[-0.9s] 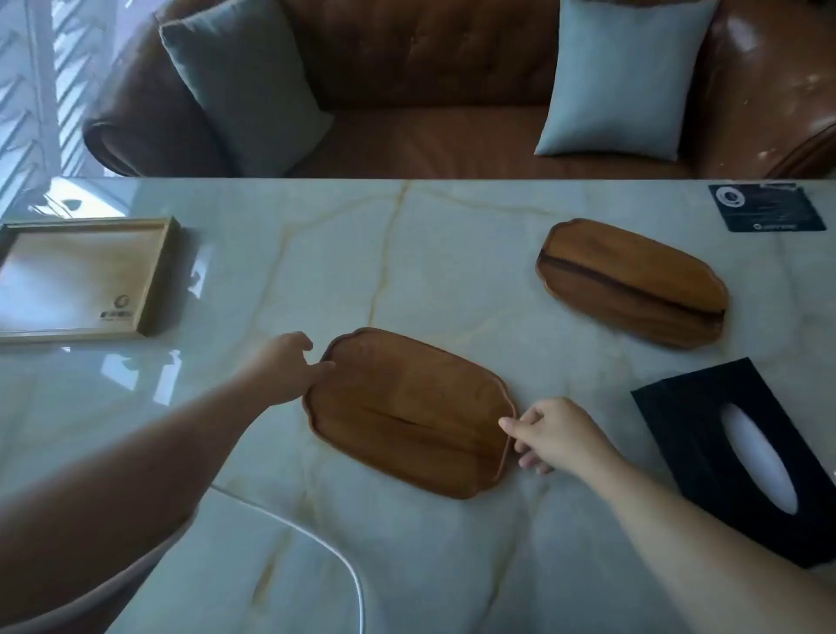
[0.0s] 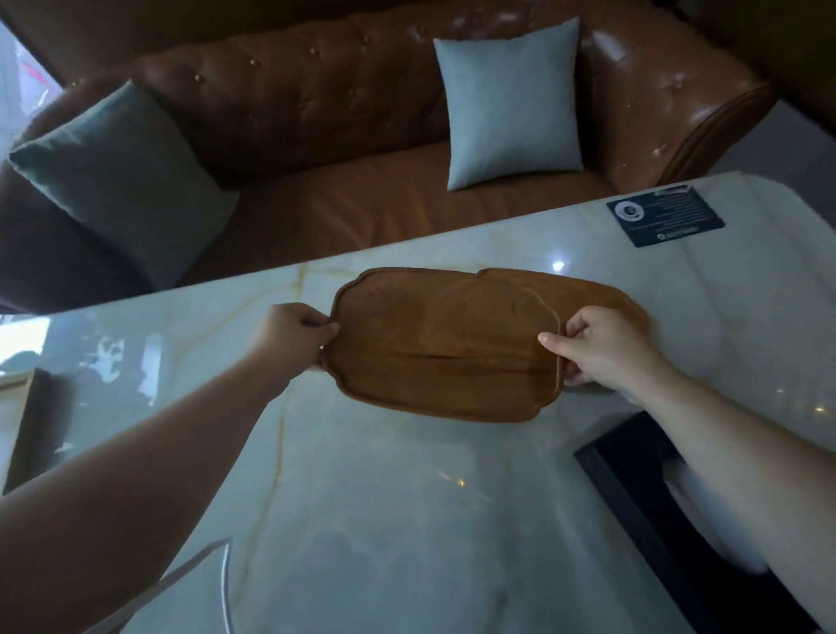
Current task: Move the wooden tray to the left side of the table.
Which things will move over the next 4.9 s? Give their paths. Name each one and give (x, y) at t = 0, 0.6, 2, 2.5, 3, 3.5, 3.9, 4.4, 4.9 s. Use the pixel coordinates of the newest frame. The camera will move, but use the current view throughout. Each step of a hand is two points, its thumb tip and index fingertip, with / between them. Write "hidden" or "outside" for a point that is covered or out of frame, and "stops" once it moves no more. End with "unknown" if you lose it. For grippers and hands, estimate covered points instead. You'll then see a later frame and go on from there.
oval wooden tray with scalloped rim: (444, 345) (540, 324) (508, 327) (316, 340) outside outside outside outside outside
left hand: (336, 330)/(330, 332) (449, 299)/(445, 302) (402, 304)/(404, 304) (149, 348)/(162, 351) outside outside outside outside outside
right hand: (538, 338)/(558, 338) (627, 322)/(655, 343) (606, 315)/(609, 322) (416, 296)/(429, 309) (41, 489)/(87, 479) outside outside outside outside/(43, 533)

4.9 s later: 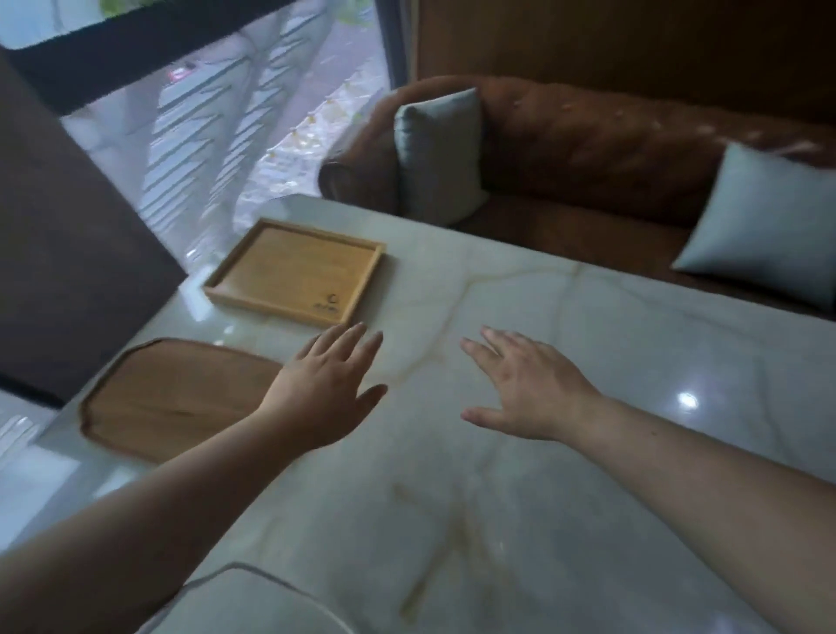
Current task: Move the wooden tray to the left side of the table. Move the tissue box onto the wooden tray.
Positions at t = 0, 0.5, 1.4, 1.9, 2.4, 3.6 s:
black tissue box: outside outside outside outside (571, 377) (300, 270)
left hand: (385, 386)/(373, 335) (809, 507)/(790, 419) outside outside (554, 393)/(590, 306) (255, 282)/(280, 210)
right hand: (458, 407)/(462, 331) outside outside outside (618, 426)/(626, 323) (294, 284)/(301, 221)

